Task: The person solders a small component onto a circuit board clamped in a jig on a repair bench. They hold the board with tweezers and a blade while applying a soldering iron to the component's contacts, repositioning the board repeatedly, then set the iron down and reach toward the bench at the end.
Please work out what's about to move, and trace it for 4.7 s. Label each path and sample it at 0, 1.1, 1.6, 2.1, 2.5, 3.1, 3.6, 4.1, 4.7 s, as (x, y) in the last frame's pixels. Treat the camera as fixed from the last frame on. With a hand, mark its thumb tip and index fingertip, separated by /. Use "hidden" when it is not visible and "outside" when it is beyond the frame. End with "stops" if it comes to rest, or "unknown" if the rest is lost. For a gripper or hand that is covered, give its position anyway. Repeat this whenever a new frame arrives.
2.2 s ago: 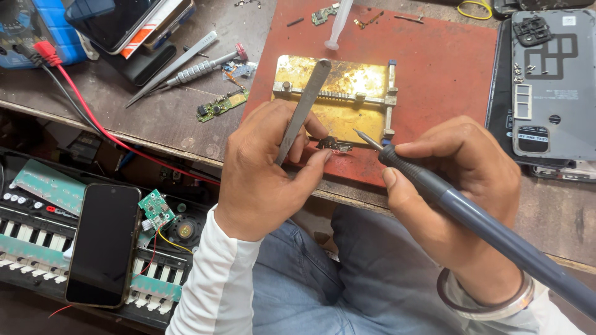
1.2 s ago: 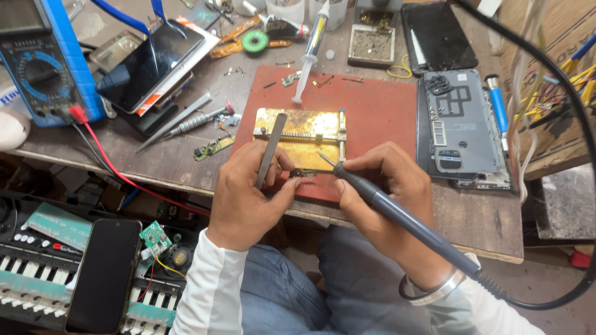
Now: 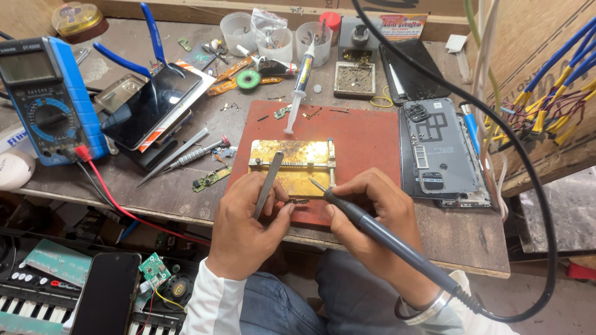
blue-grey soldering iron: (389, 239) (387, 239) (385, 240) (387, 240) (385, 240) (389, 240) (401, 240) (412, 235) (412, 238)
flat dark metal tweezers: (268, 185) (267, 185) (268, 185) (268, 185) (270, 184) (274, 183) (276, 184) (276, 184) (281, 182)
left hand: (287, 206)/(276, 201) (288, 203)/(279, 199) (288, 203)/(279, 199) (290, 204)/(279, 200) (289, 204)/(280, 200) (289, 205)/(284, 191) (290, 204)/(285, 193) (285, 197)/(286, 183) (302, 207)/(286, 184)

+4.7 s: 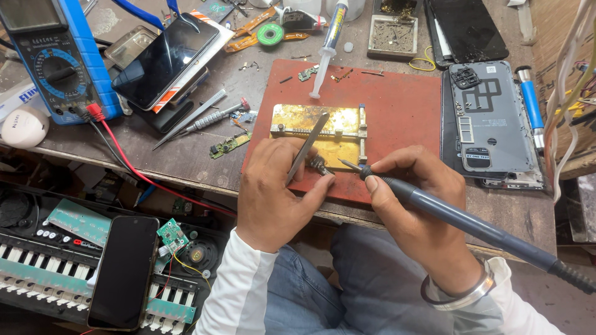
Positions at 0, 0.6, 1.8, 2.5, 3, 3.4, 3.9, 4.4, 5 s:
blue-grey soldering iron: (451, 215) (451, 217) (432, 214) (423, 223) (419, 227) stops
flat dark metal tweezers: (306, 149) (299, 149) (294, 144) (250, 141) (256, 150) stops
left hand: (328, 176)/(313, 152) (313, 175)/(311, 143) (312, 175)/(310, 144) (268, 153)/(283, 150) (276, 153)/(287, 153) stops
right hand: (373, 178)/(380, 168) (373, 179)/(380, 169) (353, 187)/(365, 175) (349, 192)/(365, 187) (348, 196)/(363, 188) stops

